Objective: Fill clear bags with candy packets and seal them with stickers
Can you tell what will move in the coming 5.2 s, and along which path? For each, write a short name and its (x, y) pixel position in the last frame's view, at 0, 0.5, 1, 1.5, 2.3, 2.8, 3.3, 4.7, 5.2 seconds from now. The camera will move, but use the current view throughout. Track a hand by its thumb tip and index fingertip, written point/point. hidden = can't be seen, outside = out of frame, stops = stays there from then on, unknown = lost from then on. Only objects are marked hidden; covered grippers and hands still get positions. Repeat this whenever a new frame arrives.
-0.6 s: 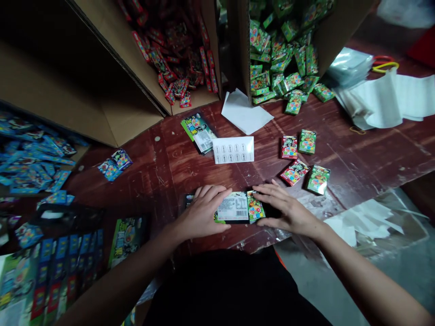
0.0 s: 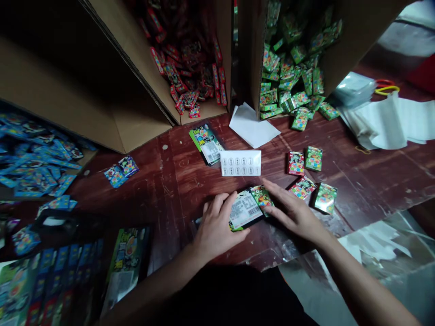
clear bag with green printed card: (232, 214) (228, 207) (239, 220) (243, 220) (234, 229) (234, 230) (228, 224) stops
green candy packet: (263, 200) (263, 195) (250, 181) hidden hidden hidden hidden hidden hidden
white sticker sheet: (241, 163) (241, 163) (241, 163) (241, 163) (241, 163) (241, 163) (240, 163) (244, 172) (244, 172)
left hand: (242, 229)/(237, 193) (237, 218)/(231, 186) (236, 203)/(232, 185) (237, 201)/(228, 182) (221, 196)/(224, 190) (226, 192)/(228, 195) (221, 197)/(220, 199) (239, 176)/(240, 174) (238, 177)/(241, 173)
right hand: (268, 209)/(264, 183) (263, 192)/(258, 181) (251, 186)/(251, 177) (252, 186)/(243, 180) (248, 200)/(245, 194) (240, 192)/(243, 197) (248, 177)/(248, 166) (251, 164)/(253, 164) (256, 164)/(257, 166)

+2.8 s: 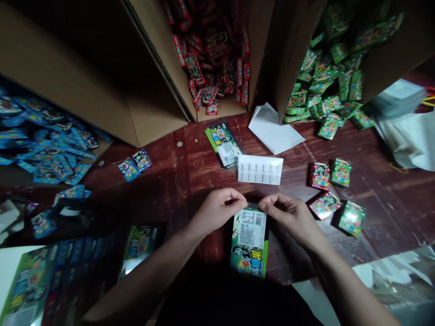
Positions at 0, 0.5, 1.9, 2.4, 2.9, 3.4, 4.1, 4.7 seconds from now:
clear bag with green printed card: (249, 242) (242, 233) (242, 233) (242, 233) (242, 233) (242, 233) (242, 233) (249, 249)
white sticker sheet: (260, 169) (259, 171) (261, 179) (260, 179) (261, 178) (262, 178) (258, 184) (249, 177)
small oval sticker: hidden hidden hidden hidden hidden (297, 165) (315, 172) hidden
left hand: (247, 204)/(247, 206) (238, 205)/(237, 207) (259, 185)/(259, 182) (256, 185)/(259, 181) (255, 184)/(259, 180) (255, 183)/(259, 180) (240, 192)/(242, 191) (250, 227)/(249, 219)
right hand: (263, 205)/(263, 209) (271, 188)/(271, 176) (272, 172)/(273, 172) (276, 172)/(276, 174) (277, 171)/(276, 173) (288, 161)/(285, 164) (294, 188)/(304, 159) (270, 220)/(291, 183)

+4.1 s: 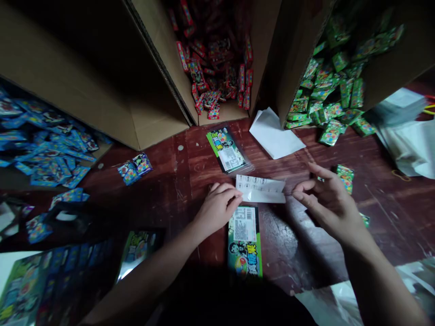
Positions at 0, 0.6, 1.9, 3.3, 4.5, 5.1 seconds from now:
clear bag with green printed card: (244, 241) (252, 259) (256, 288) outside outside outside
white sticker sheet: (260, 189) (249, 183) stops
left hand: (242, 197)/(245, 197) (253, 235)/(252, 227) (254, 239)/(241, 222) (262, 248)/(261, 225) (264, 269)/(262, 255) (196, 284)/(191, 250)
right hand: (299, 196)/(309, 165) (274, 228)/(296, 191) (282, 257)/(313, 214) (296, 269)/(328, 229) (294, 284)/(293, 273) (218, 243)/(214, 230)

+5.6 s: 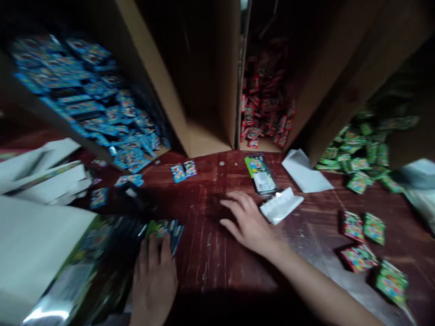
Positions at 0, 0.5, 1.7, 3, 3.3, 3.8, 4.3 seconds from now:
clear bag with green printed card: (156, 249) (165, 251) stops
clear bag with green printed card: (260, 174) (260, 174) (262, 254) (255, 265) (264, 259) (268, 248) (271, 265)
blue candy packet: (178, 172) (178, 172) (178, 172) hidden hidden hidden (297, 254)
purple-blue candy packet: (190, 168) (190, 168) (190, 168) (190, 168) (194, 169) (242, 209) (330, 283)
left hand: (173, 257)/(170, 234) (246, 192)/(244, 179) (275, 248)/(278, 252) (201, 172)/(192, 162) (207, 173)/(196, 165) (364, 325)/(365, 268) (267, 286)/(286, 256)
right hand: (227, 221)/(224, 204) (279, 173)/(281, 176) (279, 230)/(277, 218) (266, 241)/(265, 247) (277, 253)/(278, 236) (395, 301)/(391, 275) (321, 283)/(326, 254)

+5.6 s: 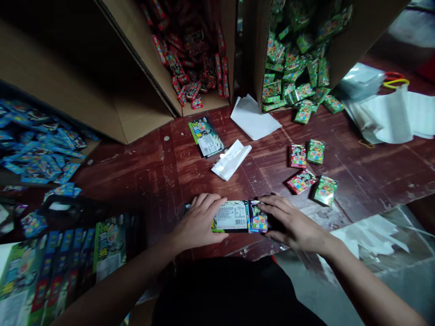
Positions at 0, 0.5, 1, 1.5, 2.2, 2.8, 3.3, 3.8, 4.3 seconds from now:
clear bag with green printed card: (221, 216) (221, 215) (222, 210) (224, 213) (223, 212) (224, 213) (239, 206) (223, 237) (219, 237)
red candy packet: (301, 181) (301, 181) (301, 181) (269, 211) (253, 209) hidden hidden hidden hidden
green candy packet: (326, 190) (326, 190) (326, 190) (302, 197) (272, 207) (257, 211) (251, 178) hidden hidden
left hand: (223, 232)/(227, 201) (224, 234)/(229, 201) (226, 223)/(228, 195) (226, 229)/(229, 198) (228, 231)/(228, 198) (228, 232)/(230, 199) (247, 218)/(223, 182) (218, 215)/(217, 197) (205, 200)/(207, 190)
right hand: (271, 234)/(259, 208) (265, 231)/(252, 206) (267, 216)/(267, 187) (273, 227)/(268, 197) (280, 223)/(268, 191) (268, 225)/(253, 200) (261, 197)/(261, 172) (240, 208)/(233, 199) (232, 208)/(231, 201)

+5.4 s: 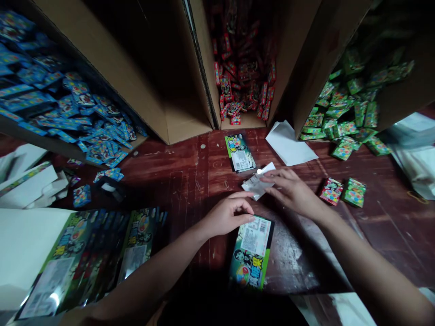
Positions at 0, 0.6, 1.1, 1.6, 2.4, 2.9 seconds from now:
clear bag with green printed card: (251, 251) (252, 235) (259, 243) (258, 246) (259, 226) (272, 232)
white sticker sheet: (260, 182) (263, 183) (269, 183) (264, 187) (266, 180) (274, 185)
small oval sticker: hidden hidden hidden hidden (273, 140) (336, 191)
left hand: (253, 219)/(253, 218) (254, 211)/(253, 209) (258, 217)/(262, 213) (259, 217)/(264, 212) (253, 213)/(257, 209) (278, 225)/(269, 216)
right hand: (267, 190)/(259, 182) (260, 176)/(259, 178) (277, 217)/(266, 184) (271, 177)/(259, 162) (273, 170)/(272, 146) (338, 231)/(334, 196)

